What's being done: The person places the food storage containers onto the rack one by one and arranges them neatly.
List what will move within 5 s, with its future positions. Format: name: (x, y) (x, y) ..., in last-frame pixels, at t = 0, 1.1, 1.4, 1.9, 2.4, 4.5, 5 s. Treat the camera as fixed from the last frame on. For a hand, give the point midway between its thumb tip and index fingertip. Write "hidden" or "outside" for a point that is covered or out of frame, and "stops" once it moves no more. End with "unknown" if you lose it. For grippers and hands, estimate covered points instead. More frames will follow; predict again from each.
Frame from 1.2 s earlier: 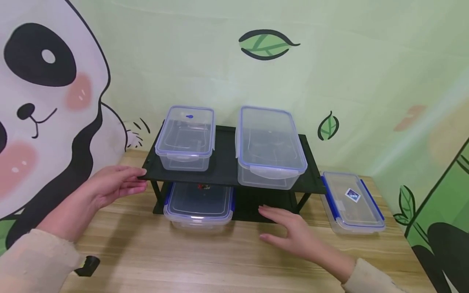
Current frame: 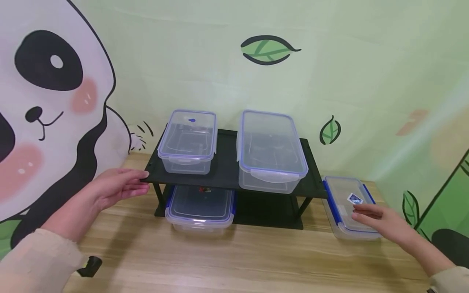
clear container with dark blue clips and diamond label: (352, 208) (352, 208) (355, 208) (353, 207) (352, 209) hidden (312, 251)
right hand: (341, 206) (371, 213) (365, 217) (362, 218) (360, 221) unknown

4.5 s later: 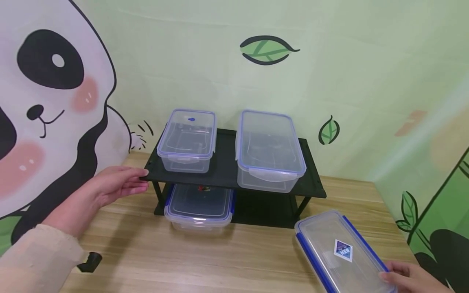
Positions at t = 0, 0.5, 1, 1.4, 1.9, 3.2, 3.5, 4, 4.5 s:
clear container with dark blue clips and diamond label: hidden (310, 250) (285, 236) (278, 225) (274, 218) (268, 207) (267, 206) (266, 204) hidden

